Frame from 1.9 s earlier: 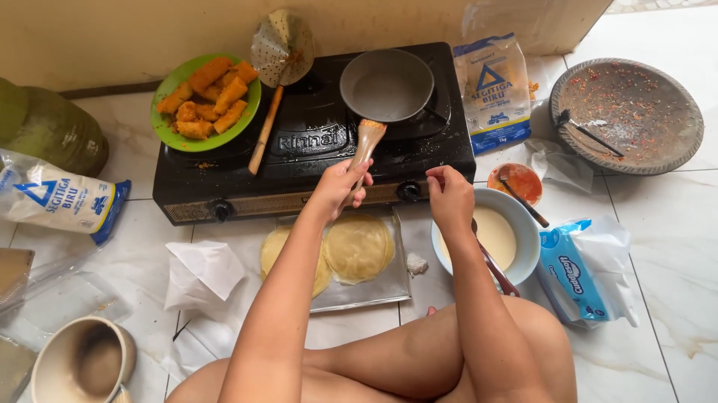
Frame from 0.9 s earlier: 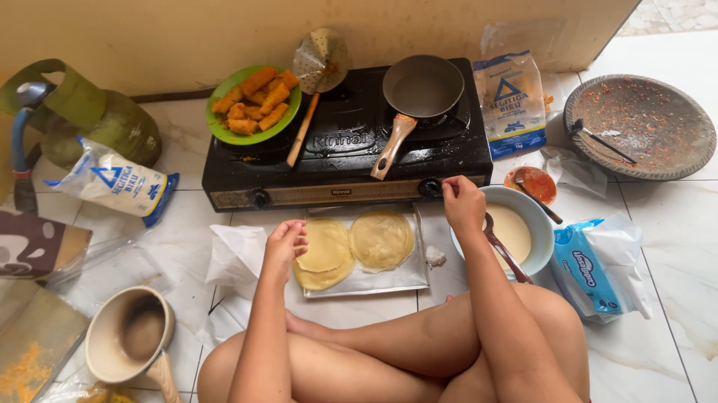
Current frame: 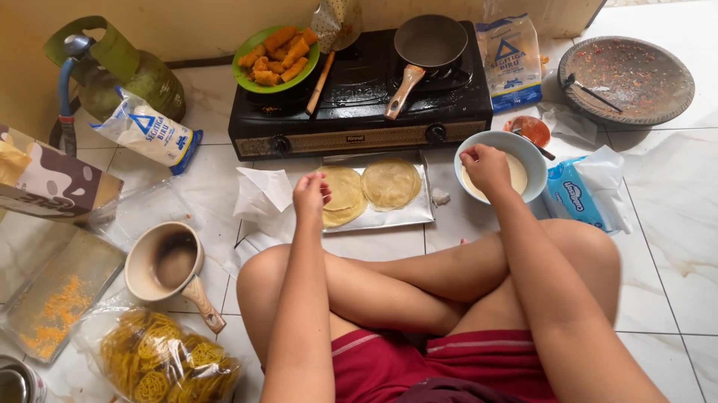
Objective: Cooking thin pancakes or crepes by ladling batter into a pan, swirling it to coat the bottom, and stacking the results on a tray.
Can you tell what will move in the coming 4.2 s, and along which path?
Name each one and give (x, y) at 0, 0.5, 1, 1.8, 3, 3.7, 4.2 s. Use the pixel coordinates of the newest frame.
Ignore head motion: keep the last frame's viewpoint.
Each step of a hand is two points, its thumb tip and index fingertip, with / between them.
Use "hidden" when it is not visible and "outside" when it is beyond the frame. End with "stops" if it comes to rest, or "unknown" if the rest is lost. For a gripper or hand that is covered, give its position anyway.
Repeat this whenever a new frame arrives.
dark brown ladle: (495, 176) (495, 176) (495, 176) (495, 176) (491, 166) (498, 155) (487, 163)
small crumpled tissue wad: (440, 197) (431, 197) hidden hidden (438, 156) stops
left hand: (318, 174)/(322, 176) (415, 240)/(410, 231) (406, 246)/(403, 239) (410, 249)/(405, 241) (388, 192)/(391, 183) (385, 188)/(385, 181) (385, 183)/(385, 177)
right hand: (465, 156)/(465, 156) (437, 216)/(433, 212) (440, 203)/(432, 189) (432, 181)/(423, 159) (500, 180)/(501, 177) (517, 162)/(512, 161) (510, 169)/(501, 166)

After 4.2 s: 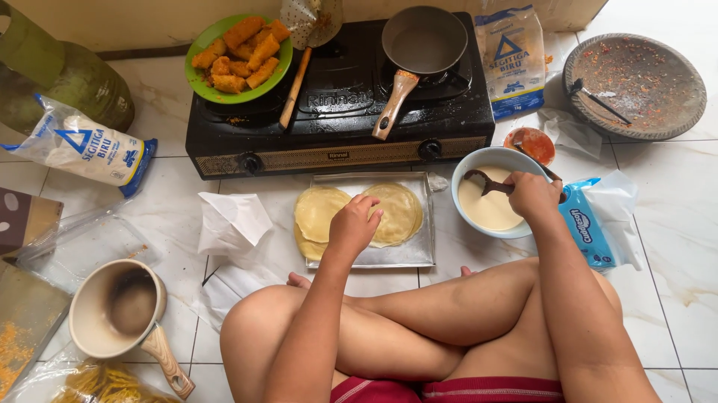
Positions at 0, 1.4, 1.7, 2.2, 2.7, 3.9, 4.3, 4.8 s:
dark brown ladle: (491, 185) (490, 200) (491, 210) (497, 216) (509, 196) (491, 197) (495, 189) (485, 188)
light blue batter bowl: (500, 193) (500, 193) (500, 193) (500, 193) (498, 199) (473, 202) stops
left hand: (379, 212)/(378, 204) (382, 215)/(380, 206) (382, 216)/(381, 207) (382, 219)/(381, 208) (384, 219)/(381, 209) (382, 222)/(381, 210) (382, 230)/(378, 228) (387, 256)/(380, 228)
right hand: (516, 192)/(506, 187) (515, 212)/(505, 201) (516, 223)/(507, 213) (519, 224)/(514, 215) (528, 204)/(551, 191) (510, 204)/(521, 195) (518, 201)/(513, 187) (509, 197)/(503, 187)

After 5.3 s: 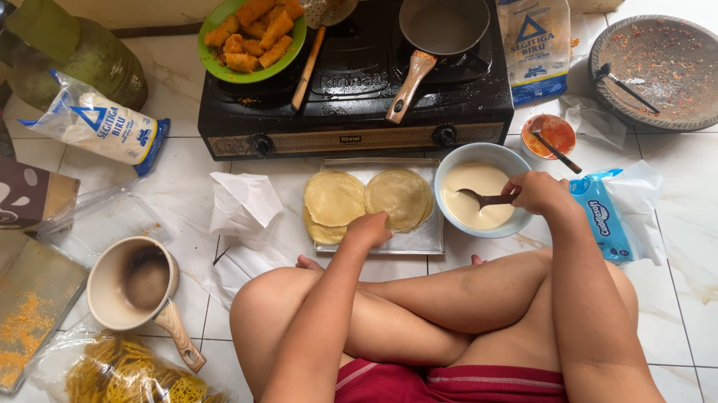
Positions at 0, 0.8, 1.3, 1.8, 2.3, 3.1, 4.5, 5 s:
dark brown ladle: (487, 199) (485, 180) (512, 143) (497, 170) (482, 189) (507, 150) (516, 128) (495, 170)
left hand: (392, 234)/(386, 219) (384, 194)/(382, 181) stops
right hand: (516, 205)/(507, 195) (509, 184)/(507, 178) (542, 162)/(549, 154) (530, 175)/(528, 172) (501, 192)/(502, 186) (541, 165)/(543, 160) (540, 149)/(546, 144) (525, 179)/(516, 174)

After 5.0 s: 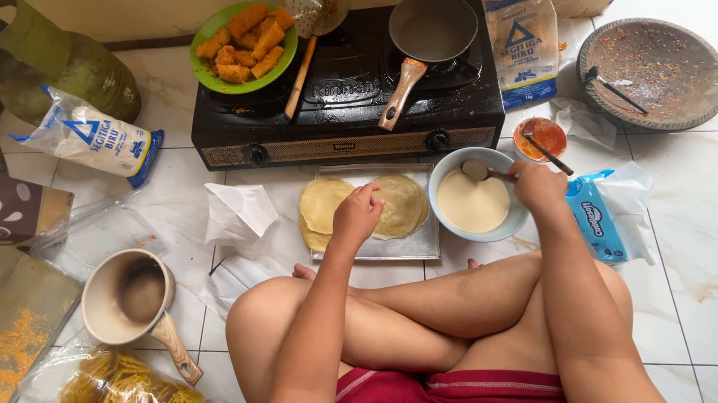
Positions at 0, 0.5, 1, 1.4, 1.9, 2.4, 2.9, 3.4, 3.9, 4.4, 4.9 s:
dark brown ladle: (489, 174) (476, 205) (484, 187) (501, 209) (475, 204) (480, 188) (497, 204) (475, 210) (482, 193) (499, 211) (473, 197)
right hand: (518, 182)/(510, 178) (498, 217)/(490, 209) (492, 194)/(489, 190) (514, 211)/(511, 209) (485, 209)/(483, 204) (489, 195)/(487, 191) (510, 207)/(508, 203) (488, 214)/(485, 209) (492, 201)/(491, 197) (513, 215)/(509, 209) (484, 204)/(483, 198)

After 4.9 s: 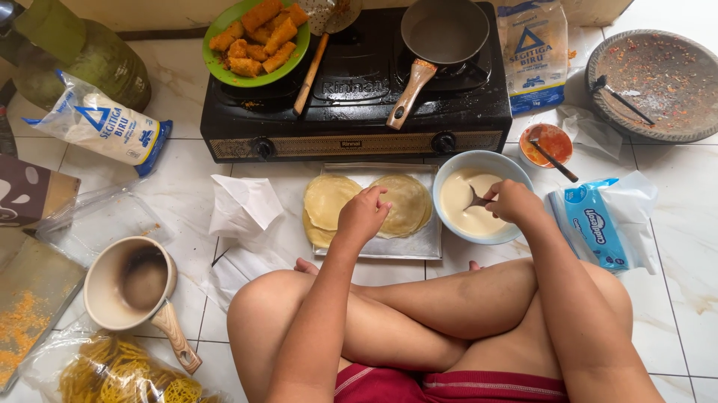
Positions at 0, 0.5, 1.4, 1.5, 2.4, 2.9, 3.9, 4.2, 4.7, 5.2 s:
dark brown ladle: (478, 200) (499, 196) (487, 194) (478, 200) (482, 208) (488, 193) (482, 204) (496, 203) (479, 208) (497, 199)
right hand: (488, 208)/(487, 202) (506, 202)/(506, 198) (497, 202)/(496, 198) (490, 206)/(488, 201) (493, 214)/(492, 207) (495, 204)/(495, 197) (491, 211)/(490, 205) (508, 209)/(506, 204) (488, 213)/(487, 206) (503, 206)/(503, 201)

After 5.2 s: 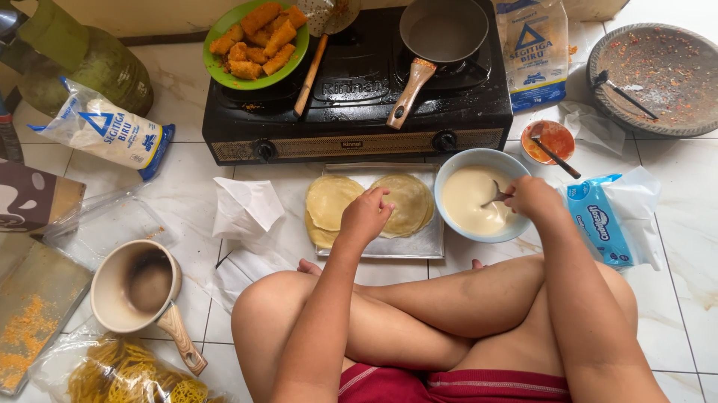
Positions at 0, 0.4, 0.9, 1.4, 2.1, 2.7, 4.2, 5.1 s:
dark brown ladle: (499, 196) (486, 214) (491, 194) (500, 214) (490, 216) (481, 203) (494, 189) (479, 190)
left hand: (391, 207)/(388, 194) (391, 208)/(388, 194) (391, 208)/(388, 194) (390, 209)/(387, 195) (390, 209)/(387, 195) (390, 209)/(387, 196) (382, 189)/(379, 174) (424, 100)/(423, 109)
right hand: (506, 203)/(506, 198) (497, 218)/(494, 213) (499, 202)/(499, 196) (511, 219)/(509, 212) (503, 221)/(500, 216) (489, 209)/(487, 203) (512, 200)/(505, 186) (490, 194)/(488, 188)

